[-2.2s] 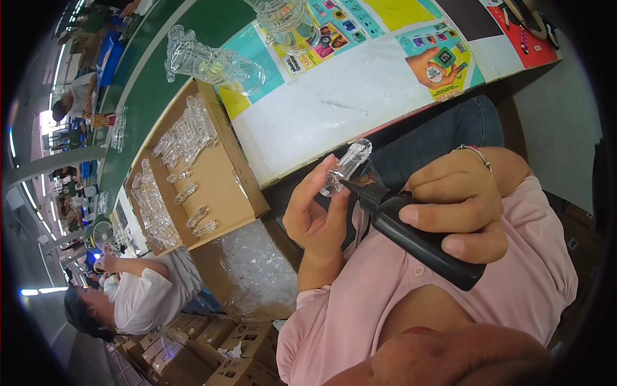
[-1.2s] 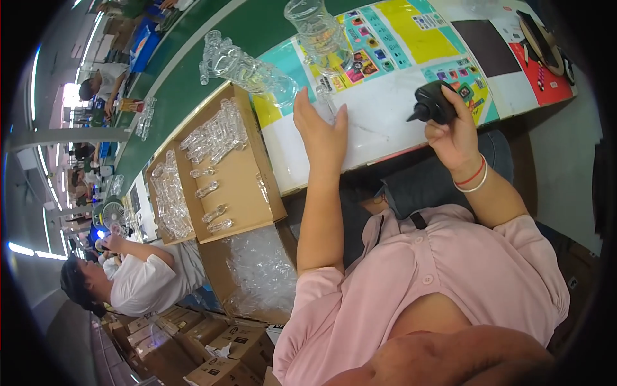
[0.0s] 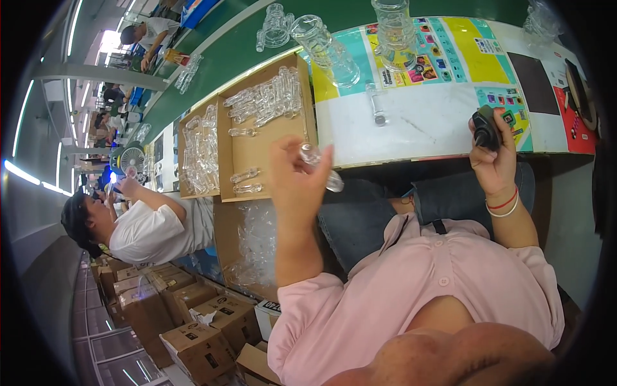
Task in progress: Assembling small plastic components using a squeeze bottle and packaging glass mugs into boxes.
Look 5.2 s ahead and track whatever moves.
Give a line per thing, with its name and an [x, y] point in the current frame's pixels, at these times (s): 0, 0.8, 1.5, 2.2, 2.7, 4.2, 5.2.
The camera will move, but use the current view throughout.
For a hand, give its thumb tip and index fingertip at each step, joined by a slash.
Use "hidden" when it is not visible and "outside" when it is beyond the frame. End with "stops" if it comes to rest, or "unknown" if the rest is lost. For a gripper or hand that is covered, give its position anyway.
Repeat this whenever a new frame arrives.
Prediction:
black squeeze bottle: [486, 128] [499, 173] [493, 174] [485, 223] [490, 225] [480, 101] [503, 83]
small clear plastic piece: [321, 167] [433, 158] [431, 159] [423, 165] [423, 183] [431, 153] [507, 108]
left hand: [326, 150]/[305, 142] [420, 190]/[401, 164] [417, 194]/[402, 173] [411, 189]/[403, 166] [416, 208]/[402, 168] [414, 172]/[391, 151] [411, 65]/[364, 36]
right hand: [500, 116]/[488, 108] [510, 181]/[495, 139] [493, 188]/[484, 163] [480, 233]/[499, 217] [492, 238]/[511, 222] [487, 94]/[474, 94] [499, 109]/[478, 87]

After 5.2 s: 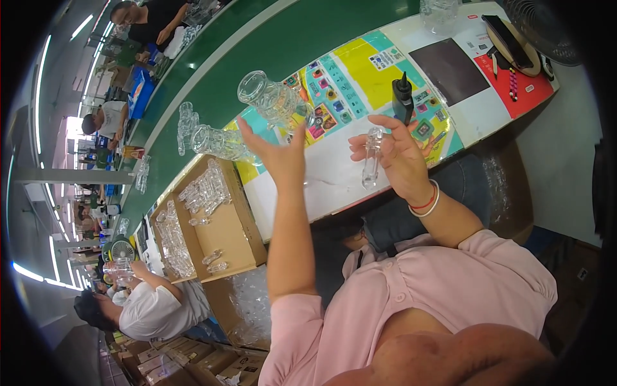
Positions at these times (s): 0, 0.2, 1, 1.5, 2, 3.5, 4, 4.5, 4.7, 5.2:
clear glass mug: [275, 100] [270, 95] [305, 203] [398, 289] [349, 224] [267, 263] [278, 265] [290, 268] [329, 283] [379, 336]
small clear plastic piece: [289, 175] [289, 175] [289, 175] [289, 175] [289, 175] [316, 219] [326, 244] [343, 255] [347, 254] [358, 253]
small clear plastic piece: [372, 156] [373, 160] [363, 206] hidden hidden [286, 294] [291, 296] [296, 299] [298, 296] [303, 290]
left hand: [303, 126]/[252, 121] [301, 123]/[265, 109] [338, 252]/[285, 197] [388, 296]/[378, 258] [376, 274]/[332, 225] [273, 286]/[257, 246] unknown
right hand: [387, 142]/[365, 125] [390, 137]/[370, 121] [365, 207]/[357, 180] [436, 240]/[375, 236] [373, 192]/[347, 157] [303, 211]/[295, 208] [322, 231]/[306, 232] [335, 247]/[313, 222] [338, 263]/[310, 241] [412, 313]/[359, 301]

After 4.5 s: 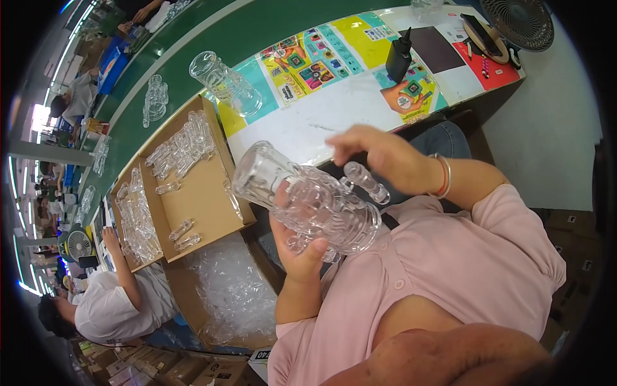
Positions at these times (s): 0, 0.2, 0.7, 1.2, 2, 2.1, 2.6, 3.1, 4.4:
clear glass mug: [307, 201] [353, 217] [410, 275] [345, 170] [360, 156] [344, 174] [398, 184] [406, 222] [275, 2]
small clear plastic piece: [366, 182] [371, 182] [381, 181] [390, 181] [399, 165] [387, 160] [363, 141] hidden hidden
small clear plastic piece: [310, 248] [313, 244] [318, 235] [323, 226] [342, 224] [335, 230] hidden hidden [267, 18]
left hand: [327, 243]/[285, 187] [371, 256]/[340, 197] [410, 273]/[420, 226] [276, 189]/[324, 159] [305, 192]/[330, 160] [304, 212]/[328, 162] [374, 261]/[371, 202] [357, 237]/[378, 207] [279, 211]/[274, 195]
right hand: [373, 155]/[334, 144] [380, 168]/[330, 167] [461, 219]/[402, 222] [347, 114]/[320, 153] [372, 112]/[341, 139] [384, 137]/[358, 129] [384, 159]/[376, 148] [437, 212]/[374, 201] outside/[297, 12]

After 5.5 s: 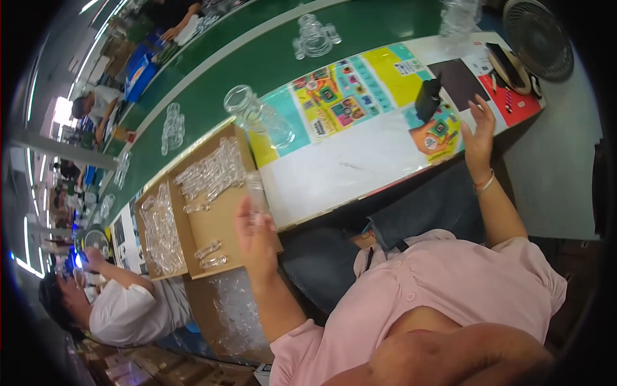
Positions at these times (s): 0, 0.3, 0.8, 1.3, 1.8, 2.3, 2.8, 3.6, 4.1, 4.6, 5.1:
black squeeze bottle: [428, 99] [430, 99] [419, 171] [407, 169] [418, 127] [413, 120] [426, 127] [414, 193] [411, 188] [411, 210] [416, 235]
small clear plastic piece: [256, 196] [339, 192] [339, 186] [337, 192] [341, 194] [335, 190] [350, 192] [358, 200] [357, 202] [352, 207] [355, 226]
left hand: [256, 214]/[247, 200] [329, 213]/[318, 196] [337, 205]/[320, 189] [336, 211]/[318, 195] [341, 213]/[322, 196] [336, 208]/[317, 196] [354, 214]/[331, 204] [369, 231]/[338, 222] [367, 229]/[338, 222] [359, 226]/[341, 214] [363, 236]/[340, 209]
right hand: [463, 124]/[478, 100] [424, 118]/[433, 87] [423, 193]/[411, 166] [424, 184]/[414, 162] [447, 123]/[417, 117] [433, 133]/[434, 93] [449, 100]/[423, 93] [426, 212]/[430, 164] [425, 192]/[410, 165] [423, 247]/[438, 188] [428, 262]/[453, 236]

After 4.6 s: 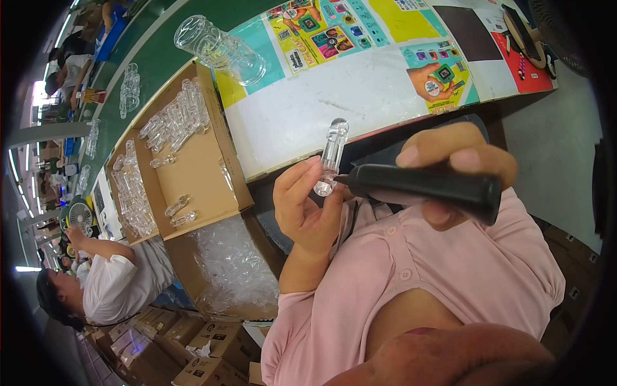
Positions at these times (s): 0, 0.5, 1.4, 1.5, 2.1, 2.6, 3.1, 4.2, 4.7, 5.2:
black squeeze bottle: [424, 189] [424, 226] [420, 235] [423, 224] [379, 84] [395, 83] [401, 86] [422, 91] [406, 93] [430, 146]
small clear plastic piece: [331, 157] [334, 182] [342, 179] [341, 178] [271, 118] [265, 110] stops
small clear plastic piece: hidden hidden hidden hidden hidden hidden [162, 117] [192, 148] [296, 161] [336, 160]
left hand: [340, 180]/[316, 166] [344, 195]/[315, 159] [343, 192]/[307, 171] [343, 191]/[308, 172] [276, 109]/[246, 98] [217, 117]/[194, 107] [174, 113]/[162, 110] [206, 154]/[186, 146] [304, 175]/[282, 161] [344, 188]/[318, 165]
right hand: [426, 233]/[466, 155] [428, 248]/[472, 227] [421, 245]/[463, 249] [424, 244]/[471, 227] [390, 62]/[384, 65] [400, 64]/[391, 65] [409, 64]/[403, 66] [425, 74]/[403, 76] [428, 64]/[407, 60] [460, 151]/[422, 96]

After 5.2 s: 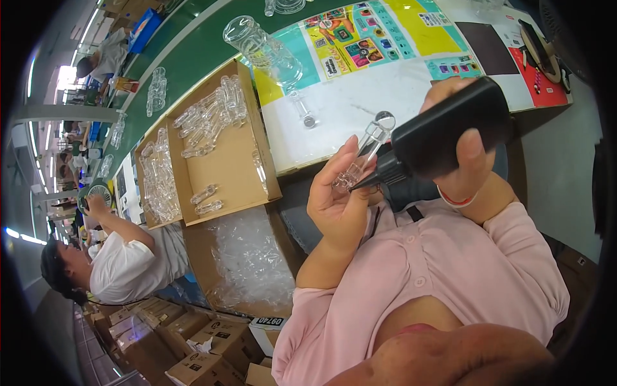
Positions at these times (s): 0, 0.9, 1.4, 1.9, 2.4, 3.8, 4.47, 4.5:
black squeeze bottle: [445, 133] [437, 139] [439, 147] [427, 212] [442, 222] [442, 139] [444, 42] [443, 44]
small clear plastic piece: [364, 152] [363, 151] [359, 157] [356, 160] [357, 190] [355, 170] [380, 145] [382, 144]
left hand: [370, 179]/[349, 155] [364, 183]/[349, 160] [363, 185]/[336, 176] [366, 183]/[336, 171] [367, 209]/[354, 170] [366, 185]/[340, 163] [380, 153]/[359, 132] [381, 150]/[361, 128]
right hand: [469, 134]/[438, 93] [437, 148]/[431, 108] [426, 169]/[444, 97] [418, 245]/[457, 194] [447, 255]/[487, 214] [452, 147]/[451, 94] [446, 48]/[433, 47] [447, 49]/[432, 48]

